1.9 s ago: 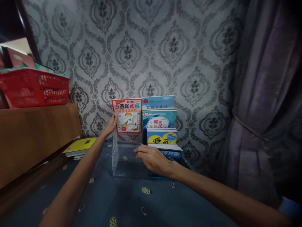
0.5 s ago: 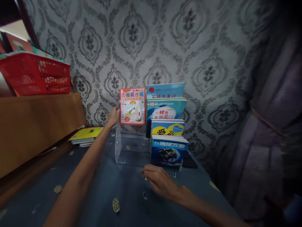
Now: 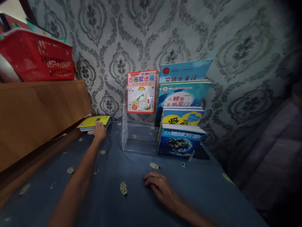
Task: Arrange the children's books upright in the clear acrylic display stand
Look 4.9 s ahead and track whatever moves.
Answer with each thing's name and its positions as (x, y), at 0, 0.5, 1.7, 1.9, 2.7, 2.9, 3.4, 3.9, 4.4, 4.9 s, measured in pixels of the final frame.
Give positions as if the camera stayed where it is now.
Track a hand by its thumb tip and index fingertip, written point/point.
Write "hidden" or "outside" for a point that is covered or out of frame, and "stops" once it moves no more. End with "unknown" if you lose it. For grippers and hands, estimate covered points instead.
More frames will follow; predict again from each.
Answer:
yellow math workbook: (94, 122) (98, 121) (95, 131) (95, 136) (99, 156) (100, 158) (101, 171) (128, 187) (145, 193) (151, 196)
left hand: (106, 128)/(104, 123) (105, 125)/(106, 126) (96, 143)/(98, 138) (93, 150)/(97, 144) (90, 152)/(86, 148) (89, 155)/(85, 150) (89, 167)/(86, 158) (107, 177)/(102, 167) (125, 178)/(121, 167) (131, 184)/(127, 171)
right hand: (151, 181)/(145, 188) (150, 184)/(144, 187) (150, 183)/(144, 186) (150, 183)/(144, 187) (150, 182)/(144, 188) (151, 183)/(144, 188) (150, 184)/(144, 188) (142, 196)/(139, 190) (144, 193)/(141, 191) (147, 191)/(140, 184)

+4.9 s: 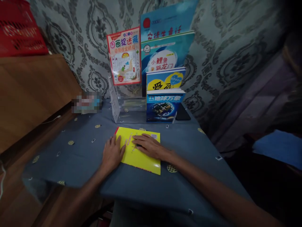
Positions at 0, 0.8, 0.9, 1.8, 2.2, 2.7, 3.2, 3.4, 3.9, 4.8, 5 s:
yellow math workbook: (138, 149) (171, 150) (171, 149) (169, 150) (173, 162) (163, 158) (163, 156) (163, 156) (165, 156) stops
left hand: (123, 145)/(120, 137) (147, 153)/(149, 145) (146, 150)/(147, 144) (146, 144)/(147, 138) (152, 141)/(156, 135) (159, 141)/(167, 133) (143, 135)/(146, 131) stops
right hand: (136, 146)/(130, 143) (160, 146)/(155, 142) (160, 146)/(155, 141) (167, 139)/(163, 132) (178, 152)/(177, 144) (176, 167)/(175, 156) (177, 164)/(174, 154) (177, 162)/(175, 153) (143, 137)/(140, 127) (168, 135)/(165, 129) (172, 132)/(166, 127)

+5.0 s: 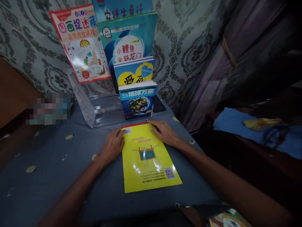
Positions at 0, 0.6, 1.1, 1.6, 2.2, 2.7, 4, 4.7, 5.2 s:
left hand: (122, 137)/(126, 132) (150, 134)/(153, 128) (158, 145)/(165, 139) (165, 177)/(178, 175) (159, 166)/(168, 162) (153, 149)/(159, 145) (155, 154)/(159, 145) (126, 199)/(133, 181) (123, 204)/(131, 190)
right hand: (151, 127)/(145, 122) (156, 119)/(150, 113) (155, 120)/(149, 116) (154, 120)/(149, 116) (154, 125)/(148, 119) (161, 140)/(154, 134) (130, 222)/(119, 203) (140, 194)/(128, 189) (121, 158)/(113, 154)

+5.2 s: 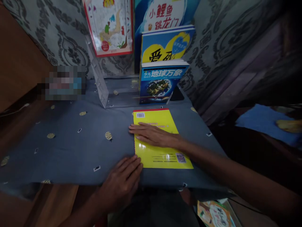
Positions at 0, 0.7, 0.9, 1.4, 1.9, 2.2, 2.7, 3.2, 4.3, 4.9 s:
yellow math workbook: (159, 139) (159, 139) (159, 141) (172, 183) (205, 133) (172, 135) (168, 135) stops
left hand: (136, 175)/(144, 166) (145, 178)/(146, 164) (148, 182)/(144, 167) (137, 203)/(147, 192) (148, 100)/(146, 104) (143, 99)/(138, 94) (143, 114)/(144, 113) (145, 120)/(146, 115) (144, 119)/(147, 115) (173, 121)/(176, 114)
right hand: (135, 138)/(126, 133) (157, 135)/(152, 123) (160, 148)/(154, 132) outside/(177, 193) (205, 151)/(191, 147) (193, 135)/(185, 136) (178, 131)/(182, 134) (160, 122)/(154, 115) (170, 109)/(162, 107) (176, 103)/(166, 104)

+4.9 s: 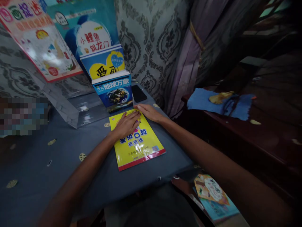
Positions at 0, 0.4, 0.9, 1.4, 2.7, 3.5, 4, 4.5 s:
left hand: (139, 122)/(142, 115) (147, 136)/(153, 130) (155, 160)/(164, 153) (153, 163)/(163, 155) (112, 127)/(114, 120) (114, 129)/(114, 120) stops
right hand: (137, 106)/(132, 109) (136, 107)/(133, 111) (135, 107)/(135, 112) (134, 110)/(132, 112) (115, 142)/(110, 140) (143, 172)/(131, 158) (139, 132)/(135, 124) (134, 117)/(131, 112)

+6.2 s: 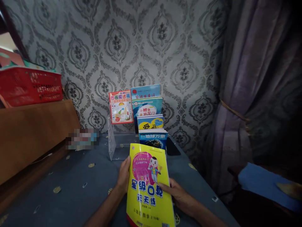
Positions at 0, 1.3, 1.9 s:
yellow math workbook: (149, 186) (146, 168) (138, 165)
left hand: (132, 156)/(136, 161) (131, 174)/(137, 169) (120, 168)/(121, 168)
right hand: (157, 184)/(150, 185) (156, 173)/(154, 173) (151, 170)/(150, 176)

